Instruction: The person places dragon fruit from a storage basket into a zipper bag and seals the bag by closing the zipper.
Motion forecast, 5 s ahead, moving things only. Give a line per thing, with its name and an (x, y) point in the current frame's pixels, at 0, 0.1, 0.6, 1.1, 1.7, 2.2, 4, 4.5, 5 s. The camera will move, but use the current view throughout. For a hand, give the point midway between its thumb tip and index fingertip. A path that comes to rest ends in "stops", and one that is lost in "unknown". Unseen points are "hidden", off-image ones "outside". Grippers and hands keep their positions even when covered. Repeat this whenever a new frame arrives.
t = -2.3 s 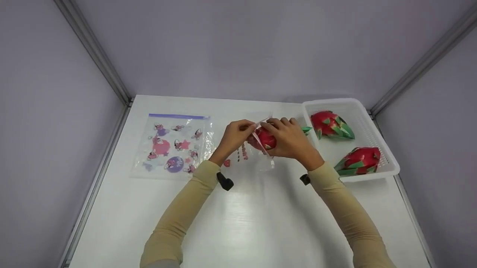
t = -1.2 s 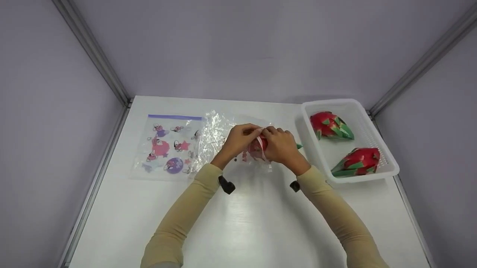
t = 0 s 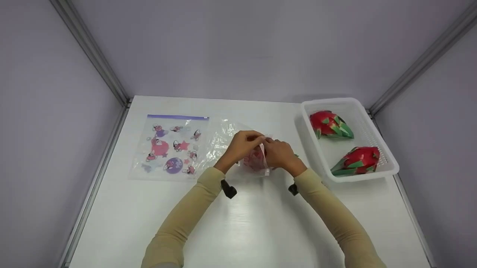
clear zipper bag with pink seal: (233, 147) (233, 147) (233, 147) (232, 147) (232, 146) (235, 145) (241, 149) stops
red and green dragon fruit: (261, 156) (260, 156) (258, 155) (257, 155) (256, 156) (247, 150) (232, 146) stops
right hand: (261, 146) (260, 148) (259, 148) (267, 154) (268, 153) (263, 147) (250, 144) (252, 150) (258, 151)

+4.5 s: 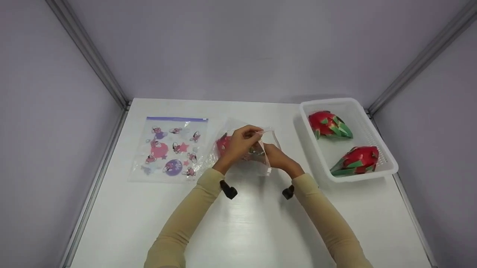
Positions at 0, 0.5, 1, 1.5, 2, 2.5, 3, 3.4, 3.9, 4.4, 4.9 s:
right hand: (251, 151) (257, 152) (266, 144) (279, 137) (302, 129) (327, 127) (344, 130) (354, 136) (360, 142) (354, 144) (354, 146)

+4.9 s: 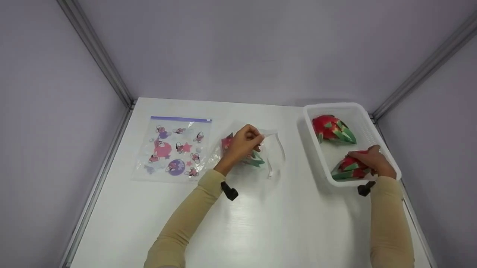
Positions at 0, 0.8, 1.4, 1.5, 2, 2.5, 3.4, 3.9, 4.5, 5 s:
red and green dragon fruit: (358, 165) (358, 163) (357, 161) (357, 161) (358, 154) (356, 149) (359, 143) (355, 137) (349, 135) (343, 135)
right hand: (358, 151) (360, 151) (359, 145) (361, 146) (362, 140) (360, 138) (364, 133) (360, 128) (354, 126) (347, 126)

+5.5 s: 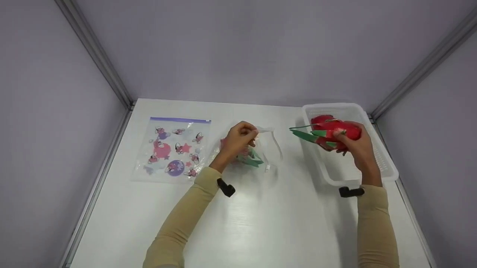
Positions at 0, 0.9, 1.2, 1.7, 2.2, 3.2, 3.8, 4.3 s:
red and green dragon fruit: (334, 135) (319, 136) (312, 138) (297, 141) (290, 141) (279, 142) (272, 142) (269, 142)
left hand: (257, 130) (257, 127) (258, 127) (258, 127) (261, 129) (263, 131) (265, 132) (268, 134)
right hand: (339, 127) (327, 127) (319, 129) (304, 133) (297, 133) (285, 135) (278, 136) (277, 137)

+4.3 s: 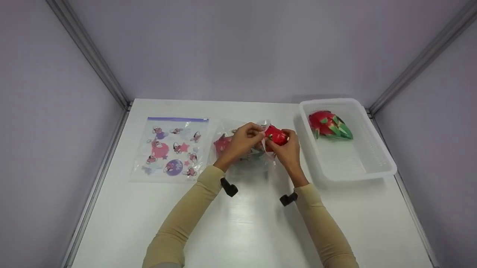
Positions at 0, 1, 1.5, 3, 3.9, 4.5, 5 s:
red and green dragon fruit: (266, 139) (258, 136) (249, 138) (246, 142) stops
left hand: (265, 132) (265, 129) (264, 130) (274, 144) (267, 132) (266, 122) (268, 127)
right hand: (275, 134) (269, 128) (266, 136) (263, 142) (271, 150) (275, 163) (272, 172)

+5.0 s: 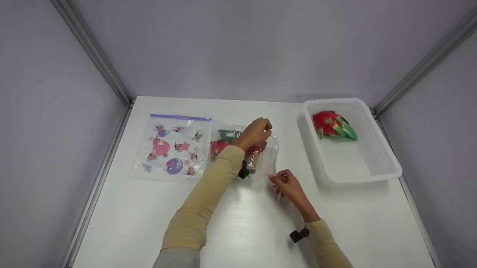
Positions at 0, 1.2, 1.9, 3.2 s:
clear zipper bag with pink seal: (244, 153) (244, 153) (256, 157) (258, 147)
red and green dragon fruit: (227, 153) (227, 153) (244, 170) (259, 167)
left hand: (271, 129) (273, 132) (255, 120) (233, 105)
right hand: (273, 175) (274, 178) (291, 156) (299, 127)

